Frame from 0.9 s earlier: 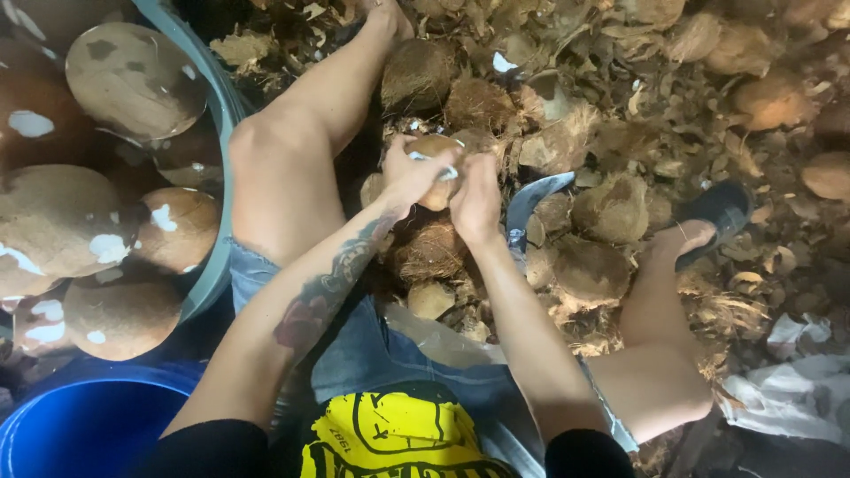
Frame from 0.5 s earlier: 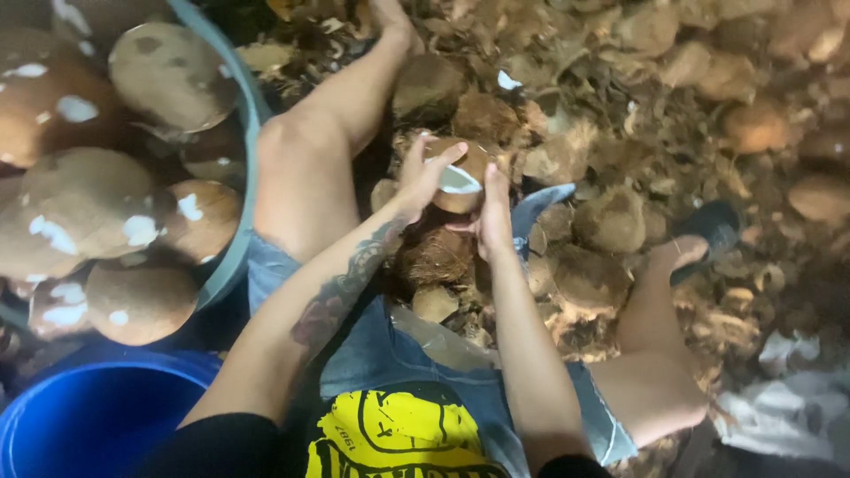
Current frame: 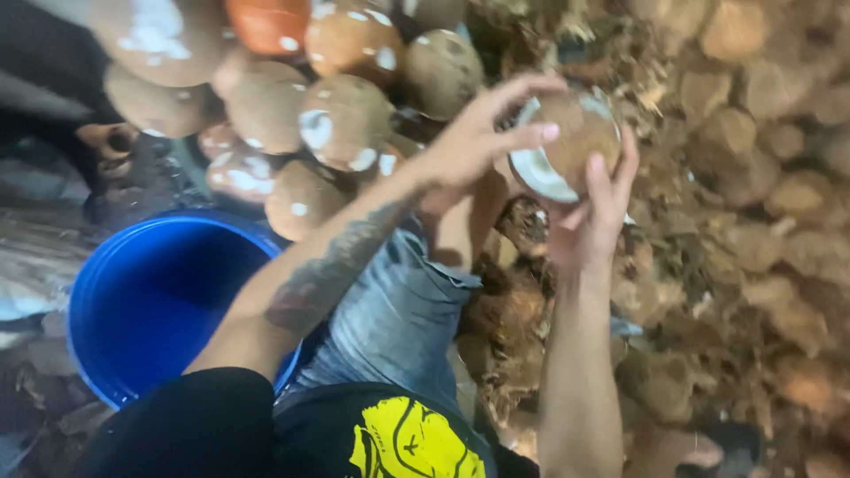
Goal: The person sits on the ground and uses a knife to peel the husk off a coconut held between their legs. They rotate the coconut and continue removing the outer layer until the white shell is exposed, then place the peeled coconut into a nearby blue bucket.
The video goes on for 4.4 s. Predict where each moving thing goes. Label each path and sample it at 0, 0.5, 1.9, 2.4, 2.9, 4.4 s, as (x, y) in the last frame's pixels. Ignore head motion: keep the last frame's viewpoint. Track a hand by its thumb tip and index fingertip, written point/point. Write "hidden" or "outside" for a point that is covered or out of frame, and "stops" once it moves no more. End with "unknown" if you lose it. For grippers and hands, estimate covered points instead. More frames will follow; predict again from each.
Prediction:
peeled coconut with white patches: (564, 143) outside hidden hidden hidden hidden
fibrous brown unpeeled coconut: (571, 193) (571, 193) (571, 193) (571, 193) (571, 193) (613, 190)
left hand: (555, 132)/(567, 89) outside (482, 120)/(483, 85) (533, 330)/(551, 276) (531, 341)/(577, 296) (602, 225)/(613, 209)
right hand: (591, 154)/(621, 125) outside (641, 263)/(641, 251) (678, 358)/(681, 351) (697, 398)/(704, 393) (532, 380)/(558, 340)

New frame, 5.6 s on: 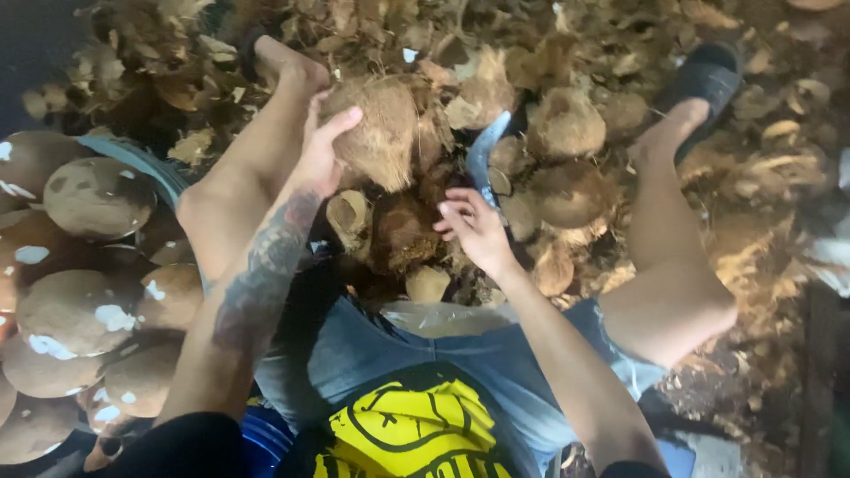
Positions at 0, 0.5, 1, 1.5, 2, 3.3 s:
fibrous brown unpeeled coconut: (375, 129) (407, 207) (371, 202) (366, 214) (360, 190) (348, 180)
left hand: (366, 112)/(339, 90) (390, 176)/(375, 167) (417, 182)/(395, 142) (411, 182)/(415, 167) (367, 163)/(367, 145) (362, 141)/(333, 151)
right hand: (442, 208)/(446, 196) (432, 217)/(452, 190) (413, 221)/(426, 216) (409, 249)/(385, 217) (319, 200)/(327, 193) (471, 203)/(479, 189)

